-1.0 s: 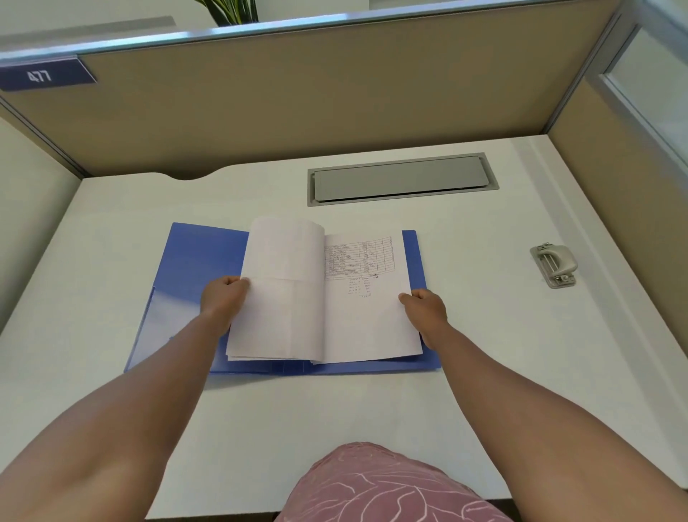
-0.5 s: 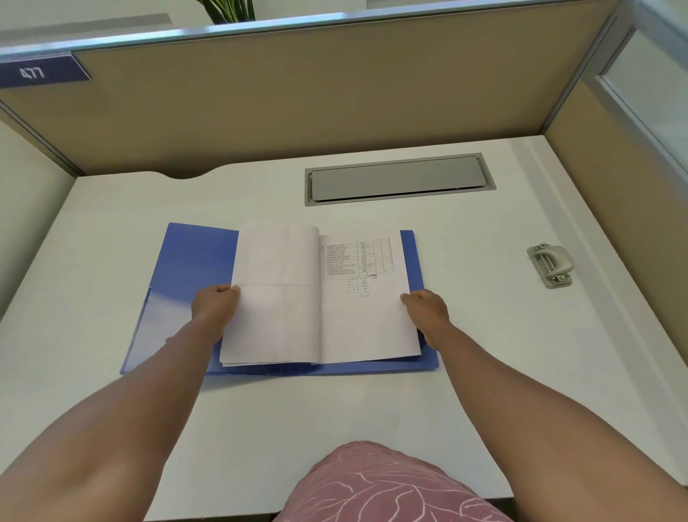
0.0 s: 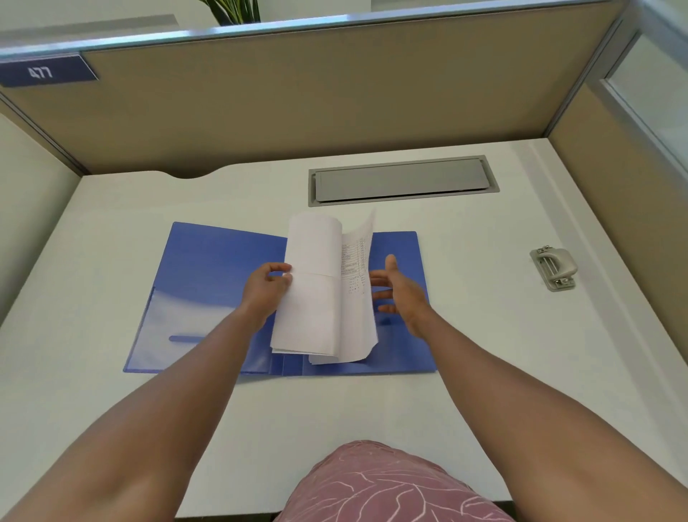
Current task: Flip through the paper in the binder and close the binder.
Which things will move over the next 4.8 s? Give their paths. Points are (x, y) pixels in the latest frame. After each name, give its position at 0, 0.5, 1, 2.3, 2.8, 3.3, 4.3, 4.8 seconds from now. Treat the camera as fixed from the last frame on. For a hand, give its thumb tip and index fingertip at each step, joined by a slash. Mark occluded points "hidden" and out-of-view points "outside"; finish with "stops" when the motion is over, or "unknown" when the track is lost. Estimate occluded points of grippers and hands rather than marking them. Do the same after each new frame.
stack of printed white paper: (327, 293) (334, 292) (298, 292) (318, 288) (361, 299) stops
left hand: (286, 274)/(289, 268) (332, 266)/(327, 282) (270, 276)/(270, 282) (297, 265)/(296, 264) (342, 270)/(342, 271) (257, 281)/(256, 275) (175, 292)/(145, 295) (146, 241)/(144, 273)
right hand: (388, 256)/(366, 276) (350, 273)/(340, 286) (381, 297)/(377, 302) (392, 302)/(394, 310) (404, 272)/(397, 288) (399, 301)/(407, 303) (390, 308)/(410, 291) (387, 310)/(409, 292)

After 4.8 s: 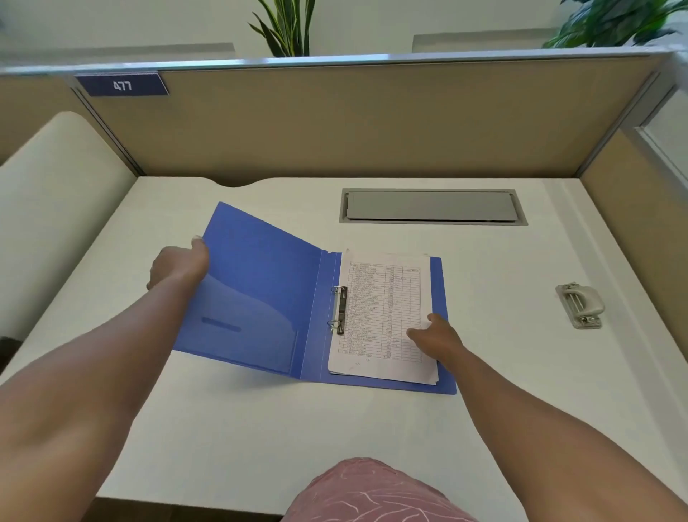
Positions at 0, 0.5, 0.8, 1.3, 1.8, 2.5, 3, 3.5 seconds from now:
blue ring binder: (316, 308) (322, 307) (335, 308) (366, 312) (388, 308) (393, 316) stops
left hand: (196, 238)/(189, 267) (228, 221)/(223, 232) (290, 203)/(286, 224) (352, 263)/(330, 275) (355, 312)/(313, 306) (363, 323)/(325, 316) (363, 310)/(326, 284) (367, 295)/(349, 270)
right hand: (408, 328)/(430, 313) (408, 331)/(429, 316) (407, 333)/(428, 318) (418, 319)/(427, 321) (468, 304)/(449, 322) (454, 335)/(450, 323) (440, 306)/(444, 301) (420, 296)/(427, 282)

